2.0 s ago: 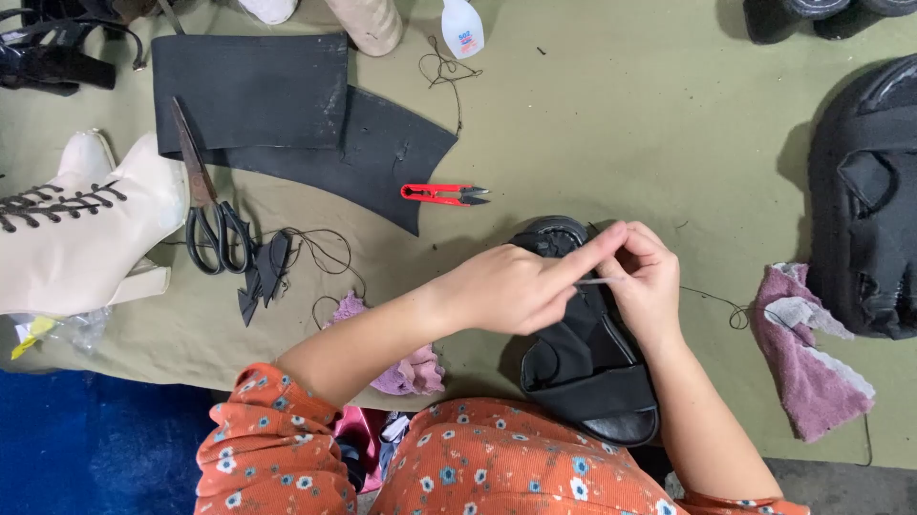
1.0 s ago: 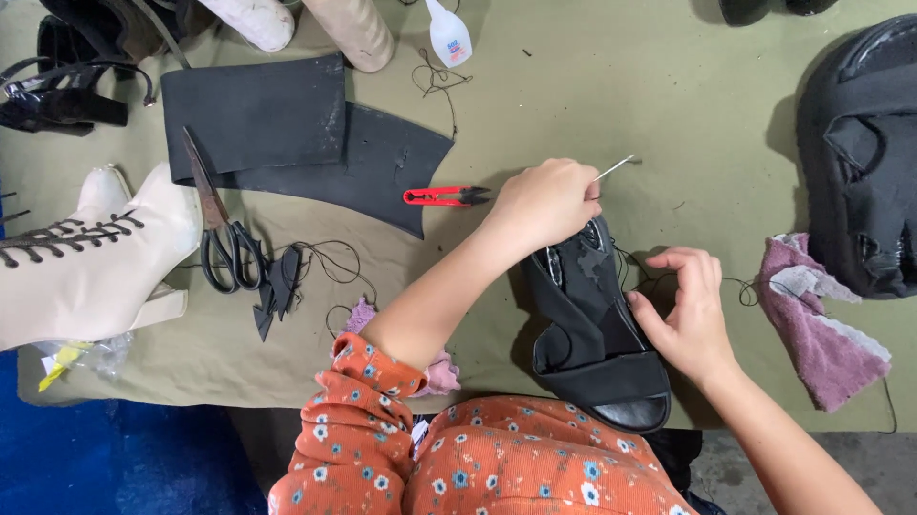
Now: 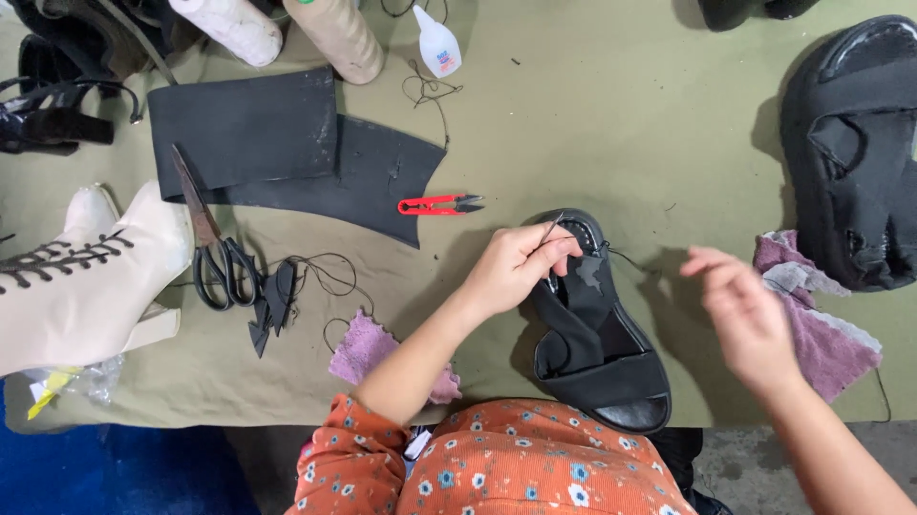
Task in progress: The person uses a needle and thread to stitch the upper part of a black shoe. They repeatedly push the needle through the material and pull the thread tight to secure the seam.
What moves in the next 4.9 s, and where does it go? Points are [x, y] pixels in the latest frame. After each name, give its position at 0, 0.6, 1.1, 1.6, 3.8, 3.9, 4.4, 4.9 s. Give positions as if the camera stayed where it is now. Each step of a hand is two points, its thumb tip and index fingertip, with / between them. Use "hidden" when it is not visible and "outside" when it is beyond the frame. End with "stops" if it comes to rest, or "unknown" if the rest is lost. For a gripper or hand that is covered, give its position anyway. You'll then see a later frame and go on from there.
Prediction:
black platform sandal: [593, 322] [597, 328] [600, 328] [615, 329] [611, 327] [610, 328] [600, 325] [601, 327]
wooden-handled stitching awl: [539, 248] [574, 241] [560, 226] [579, 242] [598, 246] [598, 244] [582, 264] [570, 275]
black stitching thread: [642, 266] [659, 301] [661, 278] [661, 256] hidden [727, 243] [727, 243] [736, 241]
left hand: [563, 241]/[576, 257] [582, 238]/[570, 247] [567, 226]/[564, 237] [613, 206]/[631, 226] [599, 257]/[591, 251] [600, 254]/[588, 252] [607, 262]/[598, 261] [582, 266]/[590, 275]
right hand: [713, 289]/[705, 299] [769, 338]/[768, 337] [707, 305]/[682, 289] [701, 263]/[676, 274] unknown

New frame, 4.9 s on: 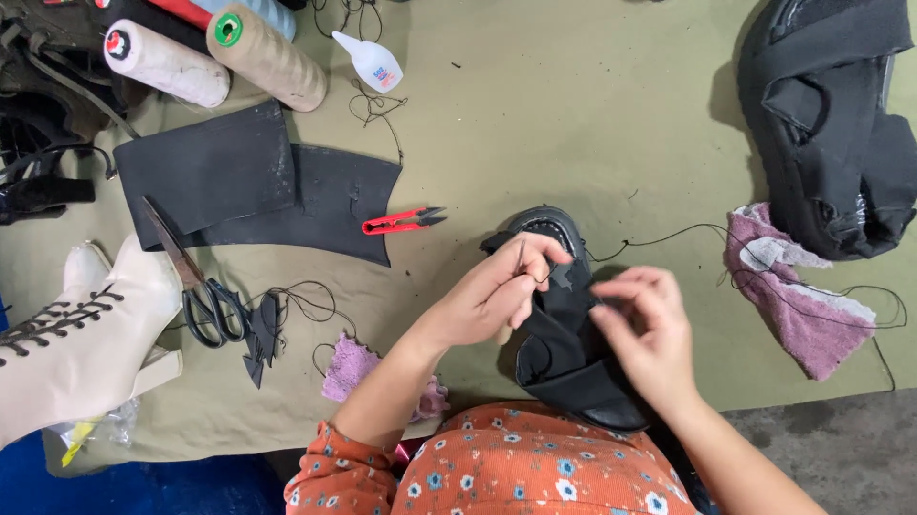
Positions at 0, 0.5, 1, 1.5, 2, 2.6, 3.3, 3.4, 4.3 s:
black platform sandal: [570, 326] [567, 317] [564, 330] [564, 332] [555, 316] [518, 320] [513, 324] [516, 325] [500, 321]
wooden-handled stitching awl: [516, 286] [496, 281] [461, 303] [470, 297] [416, 272] [505, 304] [492, 306] [495, 322] [463, 272]
black stitching thread: [679, 232] [700, 254] [695, 251] [683, 256] [610, 253] [618, 255] stops
left hand: [528, 275]/[536, 284] [510, 277]/[516, 291] [467, 283]/[469, 288] [477, 275]/[480, 279] [417, 228]/[420, 232] [515, 301]/[523, 275] [519, 310]/[492, 304] [510, 331]/[490, 314] [474, 275]/[465, 279]
right hand: [598, 307]/[598, 286] [595, 254]/[596, 270] [664, 249]/[649, 279] [680, 291]/[661, 316] [772, 269]/[763, 281] [551, 360]/[549, 345] [552, 362]/[545, 353] [551, 362]/[544, 349] [500, 342]/[500, 298]

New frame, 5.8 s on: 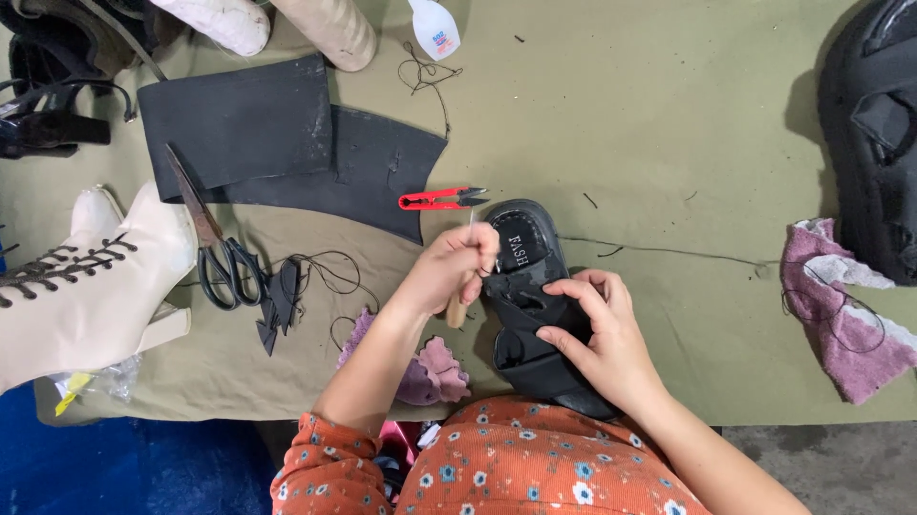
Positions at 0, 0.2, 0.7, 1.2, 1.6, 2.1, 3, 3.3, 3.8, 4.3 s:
wooden-handled stitching awl: [464, 269] [464, 267] [466, 267] [470, 261] [464, 261] [326, 262] [441, 281] [475, 261] [497, 266] [500, 265]
black stitching thread: [679, 252] [676, 255] [692, 254] [699, 242] [701, 241] [661, 240] [675, 222] stops
left hand: [489, 259]/[493, 260] [487, 258]/[488, 261] [485, 265]/[494, 267] [487, 260]/[500, 265] [489, 256]/[495, 257] [339, 234]/[333, 229] [462, 294]/[474, 254] [484, 278]/[497, 238] [497, 288]/[505, 268] [494, 284]/[501, 271]
right hand: [541, 333]/[548, 290] [540, 332]/[548, 288] [567, 251]/[568, 221] [586, 249]/[598, 258] [591, 249]/[600, 258] [755, 253]/[757, 260] [549, 300]/[531, 273] [549, 303]/[528, 262] [556, 304]/[543, 279] [555, 302]/[548, 278]

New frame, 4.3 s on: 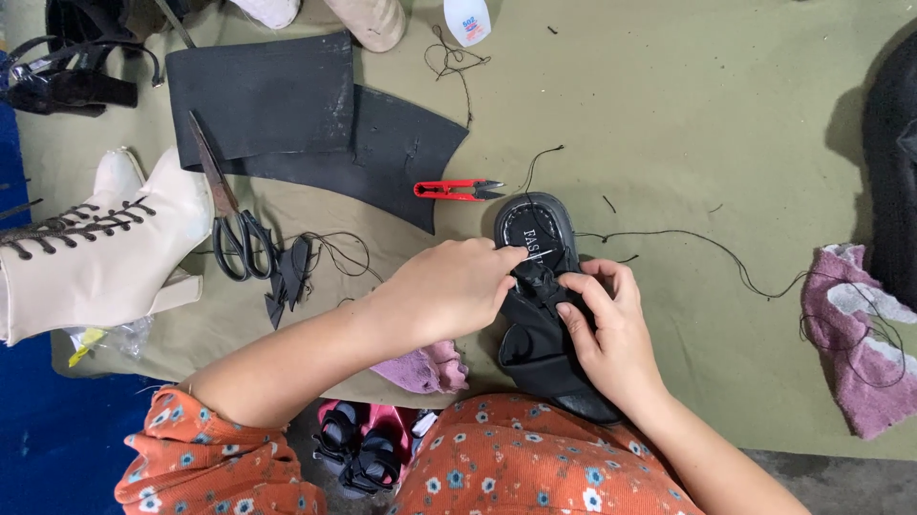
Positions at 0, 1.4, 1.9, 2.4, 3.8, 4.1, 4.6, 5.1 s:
black platform sandal: [550, 312] [548, 294] [548, 288] [548, 283] [551, 285] [553, 286] [558, 284] [561, 283]
wooden-handled stitching awl: [512, 263] [532, 247] [524, 251] [527, 253] [526, 260] [526, 260] [538, 254] [544, 245]
left hand: [504, 282]/[512, 269] [493, 287]/[500, 305] [499, 283]/[503, 279] [524, 271]/[512, 282] [529, 273]/[508, 268] [514, 274]/[507, 268] [520, 263]/[520, 259] [529, 242]/[516, 256]
right hand: [564, 305]/[559, 280] [572, 304]/[559, 288] [572, 302]/[560, 287] [576, 298]/[561, 284] [576, 298]/[563, 284] [577, 299]/[565, 284] [582, 297]/[571, 283] [587, 294]/[577, 283]

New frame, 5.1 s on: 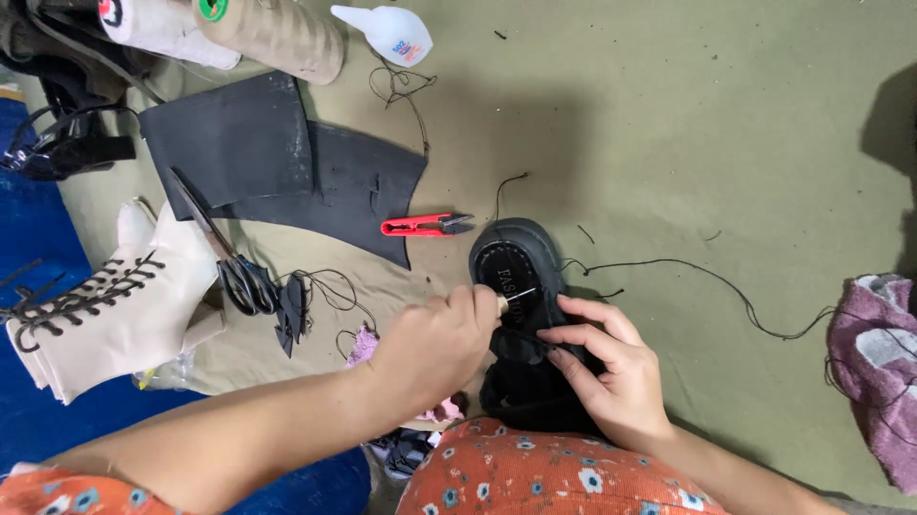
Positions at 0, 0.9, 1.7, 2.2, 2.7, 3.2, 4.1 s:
black platform sandal: [530, 333] [533, 335] [532, 378] [518, 418] [509, 429] [517, 424] [528, 415]
wooden-handled stitching awl: [497, 305] [530, 295] [502, 327] [470, 362] [472, 372] [484, 362] [485, 346]
black stitching thread: [702, 267] [702, 267] [702, 267] [643, 333] [582, 346] [607, 354] [726, 309]
left hand: [480, 305]/[467, 320] [501, 314]/[503, 305] [490, 347]/[474, 344] [464, 373]/[446, 359] [466, 380]/[451, 365] [480, 374]/[457, 359] [481, 359]/[456, 346]
right hand: [557, 349]/[544, 336] [559, 351]/[545, 337] [602, 325]/[598, 249] [748, 458]/[707, 445] [556, 371]/[547, 360] [566, 384]/[587, 377] [890, 381]/[884, 384]

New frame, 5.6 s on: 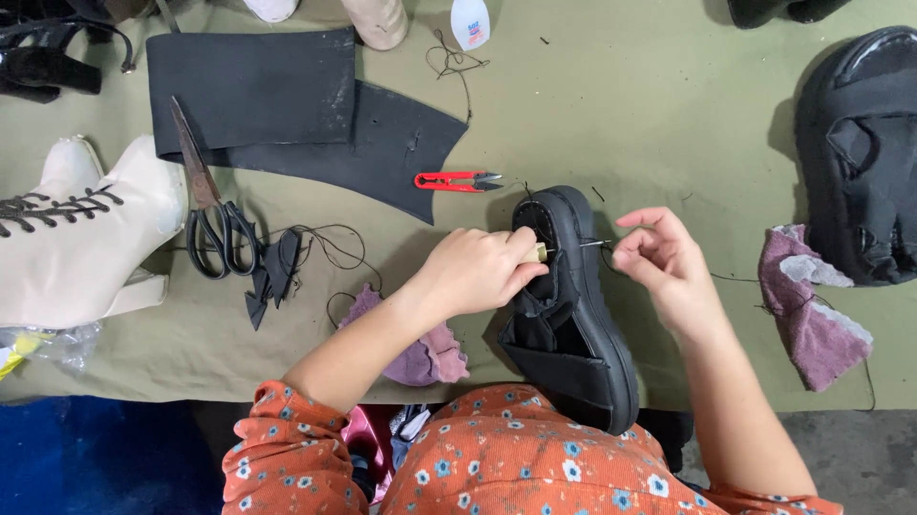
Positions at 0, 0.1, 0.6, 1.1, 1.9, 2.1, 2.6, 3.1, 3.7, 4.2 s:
black platform sandal: [570, 310] [573, 311] [608, 318] [606, 331] [603, 334] [604, 333] [608, 340] [599, 340] stops
wooden-handled stitching awl: [539, 252] [541, 254] [566, 274] [564, 286] [543, 288] [549, 291] [555, 300] [546, 301] [526, 324] [524, 331]
black stitching thread: [612, 263] [613, 254] [725, 295] [725, 295] [725, 295] [725, 295] [725, 295] [725, 295] [716, 311] [721, 304]
left hand: [538, 269]/[520, 256] [544, 271]/[524, 254] [565, 288]/[556, 253] [560, 304]/[558, 252] [533, 296]/[560, 269] [554, 318]/[547, 250] [560, 308]/[564, 255] [536, 314]/[557, 265] [533, 333]/[547, 270] [530, 346]/[547, 274]
right hand: [614, 260]/[618, 223] [622, 264]/[613, 232] [584, 317]/[596, 272] [579, 326]/[599, 320] [581, 325]/[594, 318] [584, 321]/[605, 319] [583, 331]/[597, 327] [581, 328]/[599, 325] [578, 335]/[591, 323] [584, 329]/[605, 272]

